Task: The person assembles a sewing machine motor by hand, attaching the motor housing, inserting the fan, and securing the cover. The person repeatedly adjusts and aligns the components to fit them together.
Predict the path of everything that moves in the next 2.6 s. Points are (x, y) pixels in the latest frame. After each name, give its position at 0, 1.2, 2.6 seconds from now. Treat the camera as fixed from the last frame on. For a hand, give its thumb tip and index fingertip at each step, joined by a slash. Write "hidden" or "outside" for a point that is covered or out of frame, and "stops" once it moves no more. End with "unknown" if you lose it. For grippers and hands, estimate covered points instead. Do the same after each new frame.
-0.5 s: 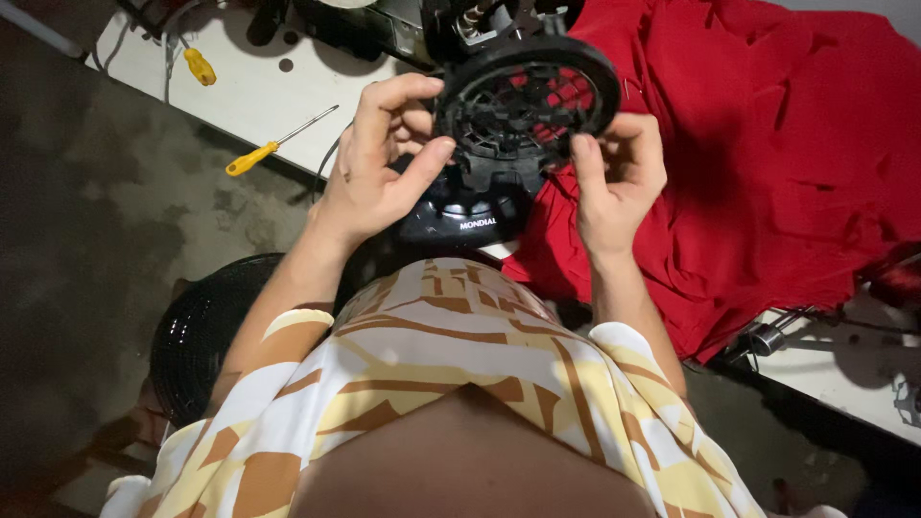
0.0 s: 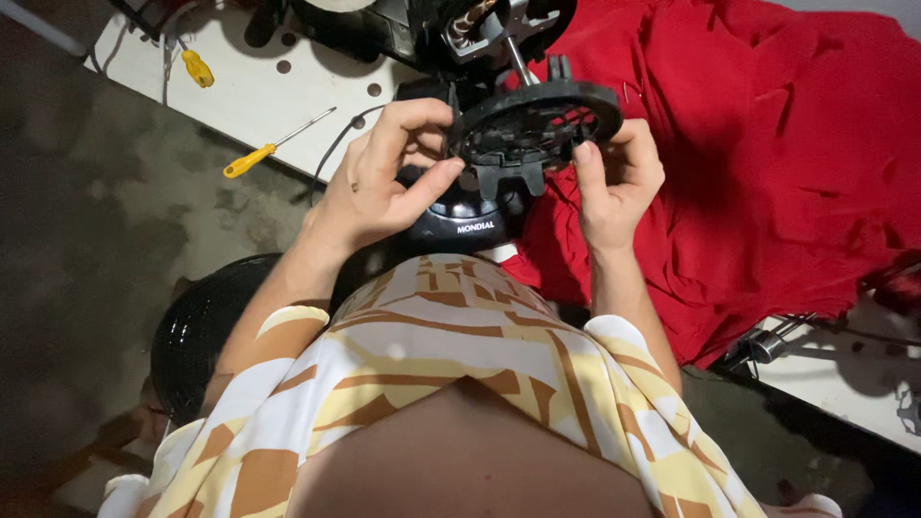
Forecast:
round black plastic motor cover: (534, 127) (525, 55) (540, 136)
left hand: (456, 168)/(444, 116) (451, 116)/(412, 67) (467, 181)/(473, 115)
right hand: (583, 145)/(594, 147) (572, 64)/(588, 56) (583, 122)/(603, 104)

